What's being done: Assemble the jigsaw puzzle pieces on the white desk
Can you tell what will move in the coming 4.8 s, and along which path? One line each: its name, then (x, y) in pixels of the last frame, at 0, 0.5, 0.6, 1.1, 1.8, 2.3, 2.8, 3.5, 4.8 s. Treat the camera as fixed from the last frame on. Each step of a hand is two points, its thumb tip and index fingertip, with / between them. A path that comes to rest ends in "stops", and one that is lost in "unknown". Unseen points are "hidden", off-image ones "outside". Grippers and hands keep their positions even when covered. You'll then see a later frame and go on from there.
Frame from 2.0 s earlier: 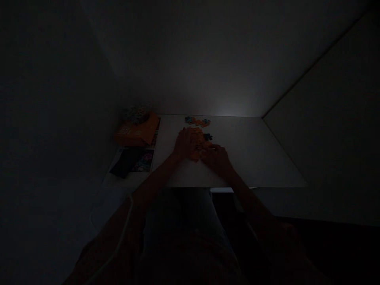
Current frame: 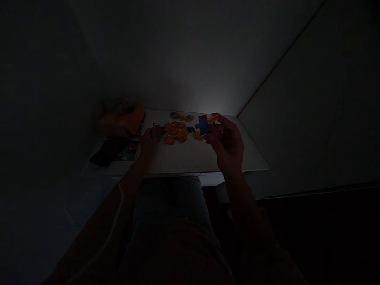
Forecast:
blue and orange puzzle piece: (208, 123) (214, 128) (219, 131) (225, 138) (225, 138) (225, 138) hidden hidden hidden
red and teal puzzle piece: (159, 131) (160, 131) (161, 131) (170, 139) (189, 145) (184, 156) stops
teal puzzle piece: hidden hidden hidden hidden (172, 139) (180, 146) (225, 137) stops
orange and black puzzle piece: hidden hidden hidden hidden hidden hidden hidden (168, 135) (183, 144)
right hand: (208, 138)/(217, 118) (215, 132)/(222, 131) (219, 132)/(226, 134) (205, 141)/(206, 141) (191, 146)/(194, 151) (184, 147)/(186, 149) (225, 137)/(228, 139) (201, 132)/(202, 137) (188, 141)/(190, 145)

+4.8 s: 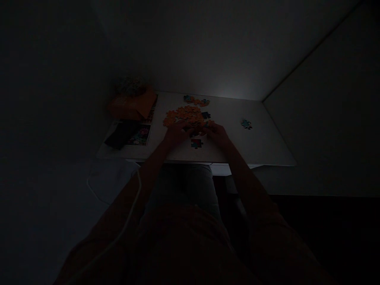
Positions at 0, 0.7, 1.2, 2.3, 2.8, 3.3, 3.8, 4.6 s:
orange and black puzzle piece: (197, 131) (225, 113) (245, 123) (245, 123) (245, 123) (245, 123) hidden hidden
dark red puzzle piece: hidden (187, 122) (194, 126) (238, 120) (238, 120) (238, 120) (238, 120) hidden
dark patterned puzzle piece: hidden hidden hidden (199, 127) (207, 124) (196, 140) stops
dark orange-spotted puzzle piece: hidden hidden hidden hidden (183, 118) (191, 125) (199, 133) (197, 133)
dark green and blue puzzle piece: hidden hidden hidden hidden hidden hidden (189, 121) (244, 119)
left hand: (194, 130)/(193, 130) (184, 120)/(182, 122) (188, 124)/(187, 125) (192, 128)/(190, 127) (186, 122)/(181, 117) (190, 127)/(187, 122) (187, 123)/(186, 119) (189, 128)/(188, 124)
right hand: (202, 127)/(203, 131) (230, 114)/(226, 122) (199, 128)/(199, 128) (204, 127)/(206, 132) (212, 125)/(212, 131) (201, 130)/(202, 131) (203, 129)/(205, 131) (224, 120)/(218, 123)

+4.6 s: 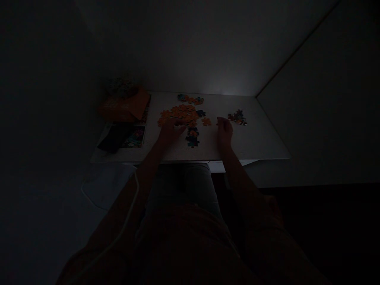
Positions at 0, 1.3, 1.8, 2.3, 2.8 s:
orange-backed puzzle piece: (206, 121) (201, 129) (195, 133) hidden hidden
left hand: (185, 127)/(183, 124) (183, 117)/(181, 114) (188, 123)/(185, 121) (184, 120)/(181, 119) (184, 122)/(181, 112)
right hand: (218, 118)/(213, 121) (201, 130)/(198, 127) (203, 126)/(200, 123) (197, 118)/(204, 114) (195, 117)/(199, 112)

